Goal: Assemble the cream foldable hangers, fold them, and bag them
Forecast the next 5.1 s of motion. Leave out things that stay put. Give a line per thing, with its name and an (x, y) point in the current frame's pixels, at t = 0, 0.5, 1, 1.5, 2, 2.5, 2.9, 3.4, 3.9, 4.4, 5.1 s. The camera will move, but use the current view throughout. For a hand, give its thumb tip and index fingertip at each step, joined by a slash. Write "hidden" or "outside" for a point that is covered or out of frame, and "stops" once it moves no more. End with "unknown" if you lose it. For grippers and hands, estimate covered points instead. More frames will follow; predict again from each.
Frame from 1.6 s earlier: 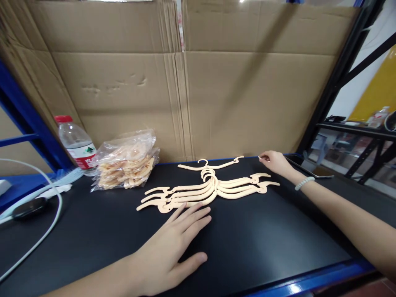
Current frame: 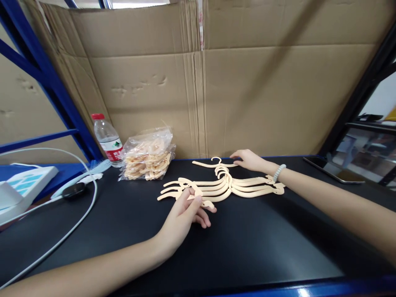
cream foldable hanger: (220, 165) (227, 152) (247, 174) (255, 177) (251, 183) (253, 181) (254, 181) (254, 180) (250, 184) (242, 180) (231, 186)
small cream hanger end piece: (197, 195) (186, 186) (177, 179) (183, 178) (186, 183) (185, 181) (184, 180) (186, 180) (184, 181) (166, 187) (174, 213)
left hand: (206, 194)/(201, 201) (205, 194)/(201, 196) (199, 187)/(196, 189) (200, 190)/(196, 191) (203, 198)/(196, 201) (201, 198)/(193, 199) (202, 203)/(192, 201) (200, 198)/(193, 200) (200, 204)/(191, 200) (198, 194)/(187, 195) (218, 259)/(233, 242)
right hand: (236, 161)/(230, 161) (239, 159)/(239, 160) (258, 180)/(253, 179) (261, 180)/(258, 179) (260, 184)/(255, 184) (261, 184)/(257, 184) (261, 184)/(257, 186) (261, 183)/(258, 184) (259, 187)/(255, 187) (257, 188)/(252, 184) (250, 191)/(244, 192)

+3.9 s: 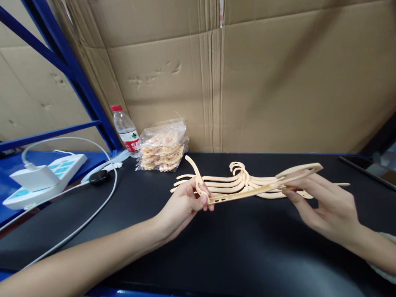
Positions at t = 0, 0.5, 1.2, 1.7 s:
cream foldable hanger: (275, 184) (265, 179) (249, 184) (251, 188)
small cream hanger end piece: (198, 177) (179, 181) (187, 207) hidden
left hand: (215, 202)/(205, 196) (213, 191)/(201, 191) (234, 265)/(252, 249) (233, 248)/(241, 215)
right hand: (286, 188)/(282, 189) (284, 189)/(278, 185) (273, 192)/(265, 192) (275, 202)/(267, 203)

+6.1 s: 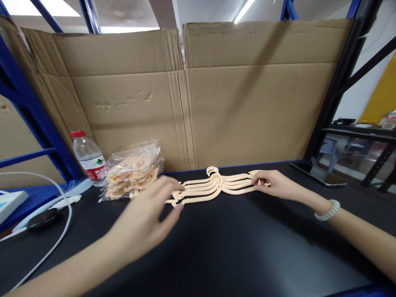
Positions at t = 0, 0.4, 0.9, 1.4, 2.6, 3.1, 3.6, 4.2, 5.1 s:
cream foldable hanger: (220, 188) (217, 186) (210, 183) (203, 186) (207, 190) (208, 230) (203, 238) (203, 242) (202, 234)
small cream hanger end piece: hidden (170, 203) (163, 194) (175, 203) (169, 199) hidden hidden hidden hidden
left hand: (186, 209)/(190, 197) (189, 234)/(194, 224) (179, 204)/(170, 191) (180, 206)/(181, 198) (175, 200)/(173, 195) (197, 213)/(193, 215) (202, 219)/(202, 216) (200, 221)/(200, 213) (200, 245)/(210, 222)
right hand: (253, 183)/(253, 185) (244, 190)/(248, 194) (244, 189)/(245, 189) (245, 187)/(241, 184) (246, 185)/(240, 180) (229, 208)/(232, 204) (221, 231)/(210, 224) (220, 239)/(213, 225) (243, 191)/(238, 189)

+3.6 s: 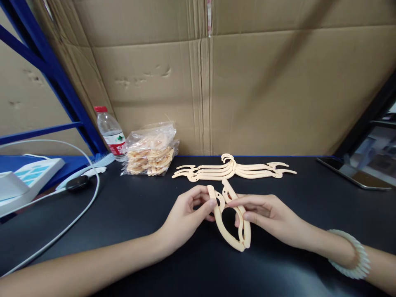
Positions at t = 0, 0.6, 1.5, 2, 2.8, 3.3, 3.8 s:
cream foldable hanger: (235, 172) (235, 172) (235, 172) (235, 170) (234, 169) (230, 168) (228, 166)
left hand: (221, 200)/(219, 198) (216, 203)/(216, 195) (217, 225)/(227, 205) (205, 198)/(208, 195) (205, 196)/(200, 171) (202, 189)/(202, 181) (202, 187)/(201, 180)
right hand: (241, 215)/(229, 207) (236, 222)/(230, 208) (261, 179)/(256, 177) (261, 179)/(263, 182) (259, 184)/(257, 181) (271, 173)/(266, 171) (272, 176)/(260, 169)

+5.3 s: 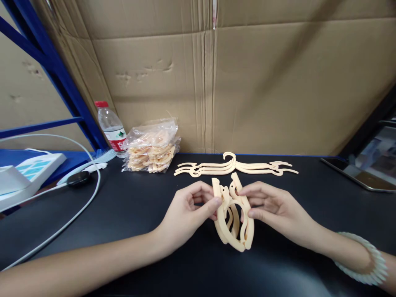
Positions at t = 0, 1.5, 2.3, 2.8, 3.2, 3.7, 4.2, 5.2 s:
cream foldable hanger: (230, 221) (228, 215) (220, 204) (220, 200) stops
cream foldable hanger: (235, 216) (251, 202) (246, 209) (244, 206) stops
left hand: (226, 200)/(220, 203) (230, 250)/(238, 230) (226, 274)/(235, 218) (227, 262)/(236, 209) (226, 261)/(235, 207) (221, 243)/(233, 201) (209, 203)/(213, 191) (202, 188)/(201, 171)
right hand: (247, 214)/(238, 199) (254, 199)/(244, 188) (253, 247)/(240, 210) (247, 242)/(235, 202) (248, 231)/(237, 196) (267, 174)/(260, 171) (266, 171)/(267, 174) (272, 173)/(267, 170)

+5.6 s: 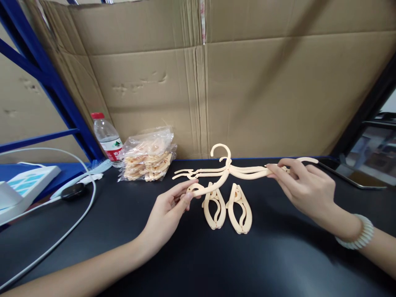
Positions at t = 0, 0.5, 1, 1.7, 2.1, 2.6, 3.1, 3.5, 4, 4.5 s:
cream foldable hanger: (228, 169) (227, 168) (233, 185) (235, 225) (229, 238) (231, 244) (233, 235) (234, 234) (267, 200) (266, 208)
left hand: (195, 191)/(197, 181) (193, 188)/(194, 178) (197, 188)/(195, 192) (221, 211)/(216, 216) (221, 209)/(216, 221) (227, 213)/(225, 220) (228, 221)/(225, 212) (228, 222)/(224, 211) (221, 240)/(230, 217) outside/(245, 228)
right hand: (272, 171)/(271, 166) (267, 178)/(267, 171) (272, 169)/(271, 164) (249, 228)/(228, 217) (249, 246)/(228, 235) (244, 233)/(224, 226) (244, 223)/(227, 218) (247, 227)/(226, 219) (259, 185)/(255, 189) (265, 202)/(252, 190)

